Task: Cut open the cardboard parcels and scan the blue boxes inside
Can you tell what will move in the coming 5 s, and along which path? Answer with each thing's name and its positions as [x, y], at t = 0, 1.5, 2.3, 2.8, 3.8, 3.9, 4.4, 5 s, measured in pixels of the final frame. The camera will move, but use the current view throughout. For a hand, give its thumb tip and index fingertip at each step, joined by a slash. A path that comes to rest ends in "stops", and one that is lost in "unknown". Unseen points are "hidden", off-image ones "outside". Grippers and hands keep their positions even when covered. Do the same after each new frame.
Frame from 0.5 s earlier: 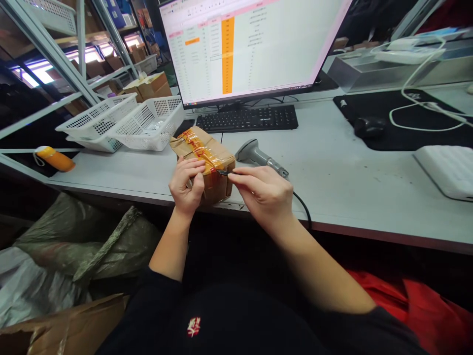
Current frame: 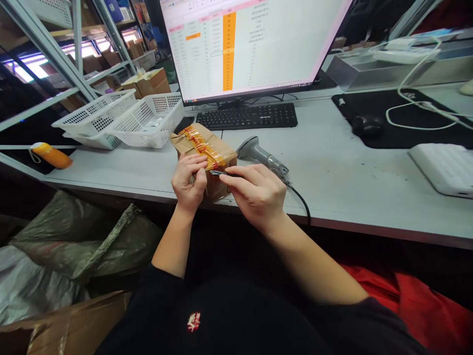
small cardboard parcel with orange tape: [205, 158] [206, 163] [211, 164] [208, 175] [192, 169] [193, 168] [184, 169] [188, 171]
black utility knife: [223, 174] [273, 155] [249, 124] [244, 151] [216, 150] [216, 152] [221, 150] [226, 148]
left hand: [202, 168]/[209, 167] [202, 175]/[199, 157] [187, 181]/[178, 159] [181, 170]/[199, 160] [186, 192]/[184, 173] [182, 190]/[183, 172] [181, 193]/[176, 181] [182, 193]/[177, 181]
right hand: [228, 176]/[221, 178] [269, 157]/[267, 150] [245, 133]/[242, 133] [241, 153]/[239, 156] [223, 153]/[220, 151] [223, 154]/[219, 151] [197, 169]/[190, 173] [218, 150]/[210, 154]

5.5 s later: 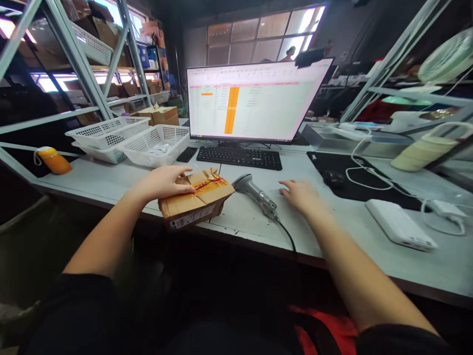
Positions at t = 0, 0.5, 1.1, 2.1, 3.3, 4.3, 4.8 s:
black utility knife: [271, 192] [312, 208] stops
light blue box: hidden hidden [192, 189] [198, 192] [196, 185] [196, 189] [208, 168]
left hand: [193, 189]/[192, 172] [188, 176]/[196, 171] [181, 161]/[195, 156] [185, 191]/[185, 192] unknown
right hand: [274, 182]/[277, 186] [200, 186]/[195, 176] [215, 213]/[205, 216] [211, 175]/[197, 165] [215, 192]/[200, 172] [216, 197]/[198, 181] [228, 169]/[221, 151]

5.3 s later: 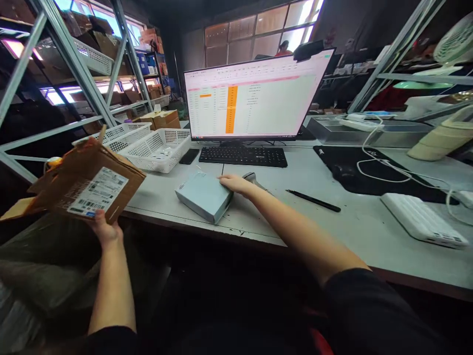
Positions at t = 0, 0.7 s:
small cardboard parcel with orange tape: [169, 188] [137, 175]
grey barcode scanner: [253, 179] [227, 170]
right hand: [219, 179]/[216, 181] [213, 174]/[219, 147]

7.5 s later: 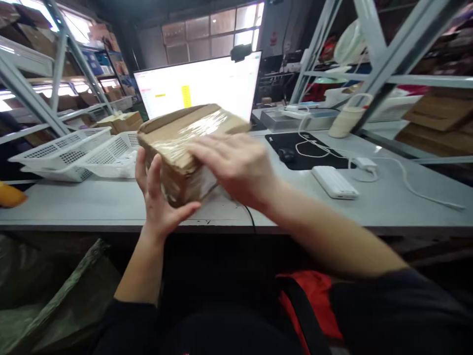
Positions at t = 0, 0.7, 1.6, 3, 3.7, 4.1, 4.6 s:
larger cardboard parcel with clear tape: [191, 153] [157, 182] [159, 180] [156, 183] [159, 184] [165, 179] [162, 183]
left hand: [201, 205]/[160, 160] [137, 193]/[128, 186] [133, 186]/[129, 176] [131, 194]/[126, 183] [132, 194]/[127, 184] [135, 193]/[138, 179] [116, 191]/[116, 171]
right hand: [204, 155]/[187, 151] [228, 159]/[224, 153] [213, 175]/[213, 167] [226, 160]/[226, 164] [223, 152]/[222, 151] [230, 153]/[228, 152] [188, 185]/[196, 159]

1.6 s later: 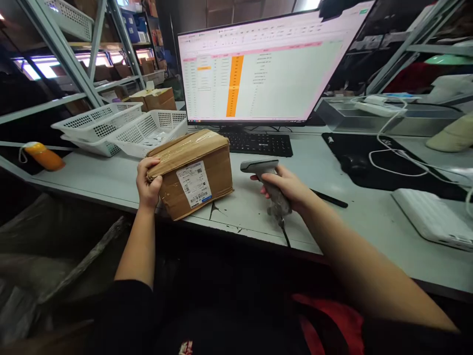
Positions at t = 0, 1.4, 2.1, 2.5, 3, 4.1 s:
black utility knife: [327, 198] [327, 198] [327, 198] [327, 198] [327, 198] [308, 166]
larger cardboard parcel with clear tape: [191, 174] [186, 176] [189, 177] [198, 174] [193, 178] [199, 189]
left hand: [162, 177]/[158, 164] [159, 185]/[154, 172] [159, 186]/[155, 172] [164, 186]/[168, 169] [144, 180]/[146, 156] [164, 174]/[166, 158]
right hand: [255, 178]/[255, 166] [268, 158]/[266, 164] [264, 148]/[263, 146] [280, 152]/[276, 150] [224, 185]/[238, 154] [301, 173]/[290, 178]

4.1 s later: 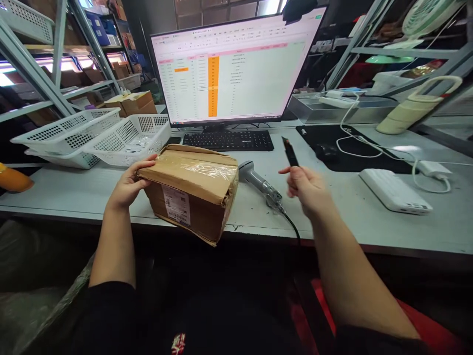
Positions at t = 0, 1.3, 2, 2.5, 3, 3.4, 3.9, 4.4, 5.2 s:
black utility knife: [291, 158] [234, 168] [224, 168] [219, 170] [214, 172] [211, 173] [220, 162] [229, 149] [207, 173]
larger cardboard parcel with clear tape: [191, 192] [175, 166] [177, 176] [186, 177] [186, 182] [173, 187] [179, 166] [189, 164] [192, 164]
left hand: [153, 182]/[153, 164] [133, 169]/[131, 168] [139, 182]/[132, 174] [147, 212]/[132, 213] [145, 217]/[141, 220] [151, 168]/[144, 144] [164, 129]/[157, 136] [178, 172]/[177, 144] [179, 153]/[185, 155]
right hand: [286, 165]/[276, 171] [232, 162]/[220, 160] [221, 167]/[215, 166] [220, 175]/[217, 170] [220, 170]/[219, 167] [203, 168]/[203, 170] unknown

